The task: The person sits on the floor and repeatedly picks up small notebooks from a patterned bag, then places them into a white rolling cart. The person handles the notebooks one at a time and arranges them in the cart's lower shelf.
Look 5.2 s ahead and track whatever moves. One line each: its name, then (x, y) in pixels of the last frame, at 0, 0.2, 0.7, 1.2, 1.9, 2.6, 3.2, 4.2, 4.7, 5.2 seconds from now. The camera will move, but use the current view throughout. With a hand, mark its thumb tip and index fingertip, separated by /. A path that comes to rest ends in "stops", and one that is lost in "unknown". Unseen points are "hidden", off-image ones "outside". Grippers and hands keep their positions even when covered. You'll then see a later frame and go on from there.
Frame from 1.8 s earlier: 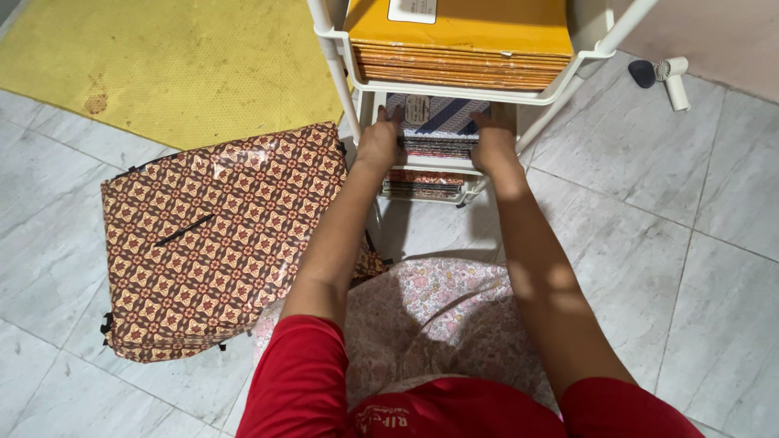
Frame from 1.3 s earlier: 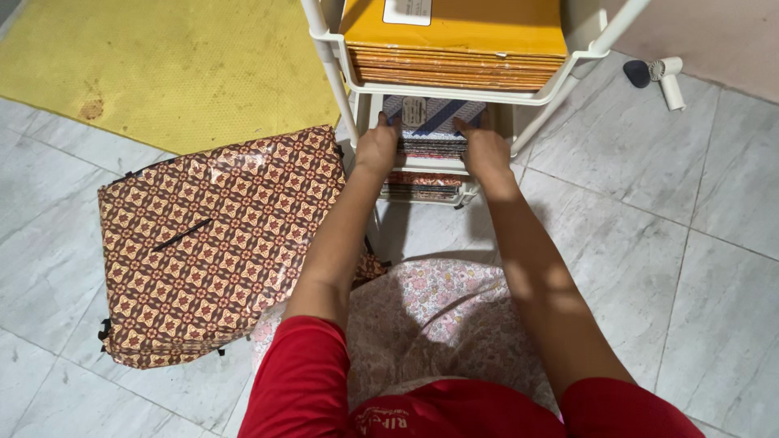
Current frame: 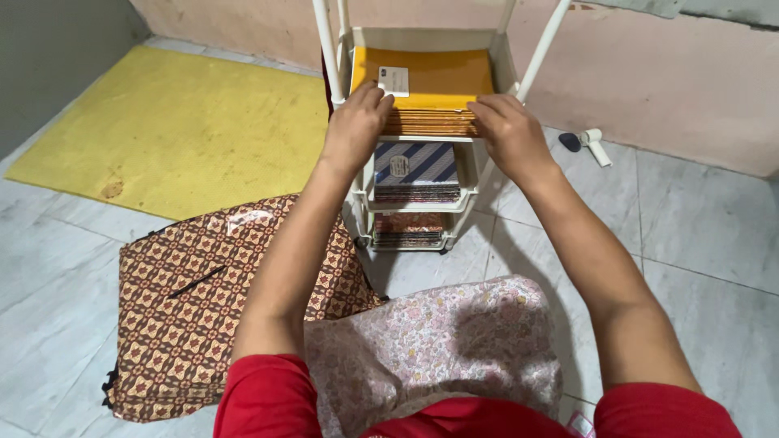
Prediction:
stack of orange notebooks: (422, 89) (422, 81) (424, 80) (422, 80) (420, 83) (427, 86) (421, 80) (426, 77) (426, 77) (434, 73)
left hand: (375, 115)/(385, 103) (370, 101)/(374, 94) (370, 101)/(369, 101) (377, 106)/(380, 101) (381, 107)/(380, 94) (392, 46)/(369, 47) (382, 65)/(376, 74) (370, 105)/(373, 110) (365, 104)/(370, 110) (394, 174)/(389, 168)
right hand: (479, 122)/(472, 104) (470, 117)/(464, 95) (475, 113)/(473, 97) (474, 113)/(464, 94) (471, 103)/(465, 89) (482, 97)/(484, 71) (484, 111)/(483, 109) (492, 105)/(490, 106) (488, 106)/(489, 105) (485, 150)/(484, 144)

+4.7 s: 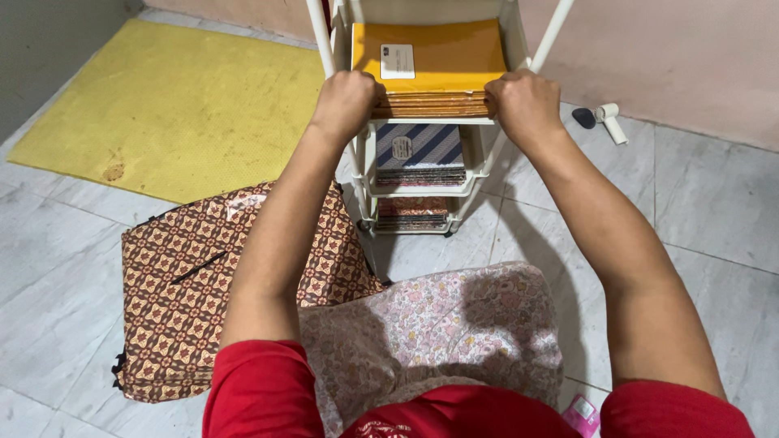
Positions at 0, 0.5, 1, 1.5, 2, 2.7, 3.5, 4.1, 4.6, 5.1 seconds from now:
left hand: (364, 95)/(370, 102) (395, 168)/(390, 162) (395, 187)/(369, 152) (398, 188)/(368, 157) (401, 188)/(373, 157) (401, 193)/(369, 158) stops
right hand: (493, 97)/(493, 96) (489, 143)/(489, 137) (457, 198)/(472, 167) (455, 194)/(476, 164) (452, 190)/(477, 167) (456, 188)/(478, 161) (454, 183)/(473, 157) stops

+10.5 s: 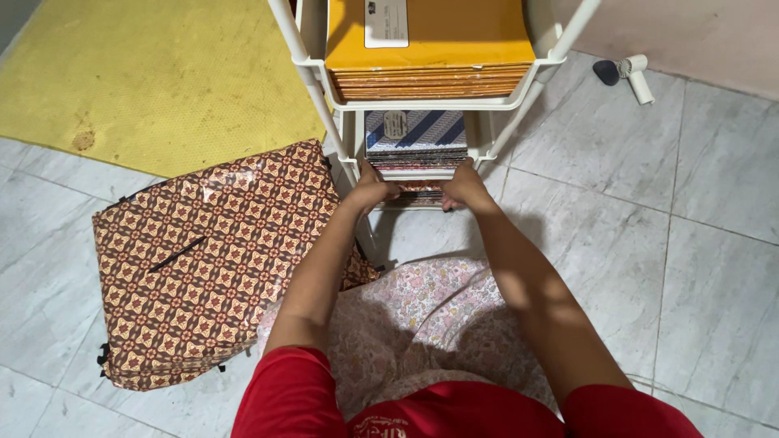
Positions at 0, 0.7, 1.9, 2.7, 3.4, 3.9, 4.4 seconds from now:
left hand: (398, 190)/(376, 154) (392, 189)/(360, 152) (379, 140)/(375, 148) (383, 144)/(382, 152) (367, 150)/(369, 131) (362, 156)/(364, 133) (374, 144)/(370, 139)
right hand: (443, 182)/(468, 167) (449, 187)/(471, 156) (451, 136)/(443, 134) (452, 143)/(451, 152) (453, 164)/(435, 140) (454, 160)/(436, 143) (454, 157)/(448, 140)

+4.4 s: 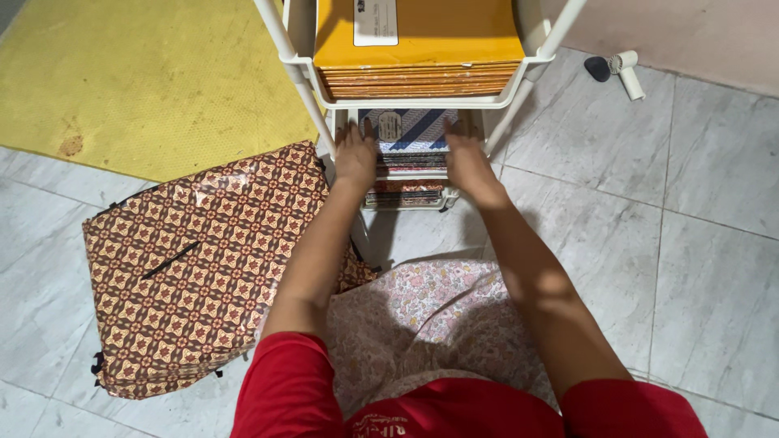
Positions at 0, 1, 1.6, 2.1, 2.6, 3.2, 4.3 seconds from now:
left hand: (370, 139)/(366, 135) (365, 134)/(358, 139) (383, 170)/(366, 128) (381, 170)/(362, 132) (387, 171)/(365, 122) (354, 162)/(351, 128) (365, 167)/(369, 157)
right hand: (451, 152)/(444, 135) (438, 168)/(433, 139) (440, 164)/(432, 140) (450, 169)/(433, 138) (454, 150)/(439, 132) (468, 173)/(469, 132) (465, 157)/(460, 146)

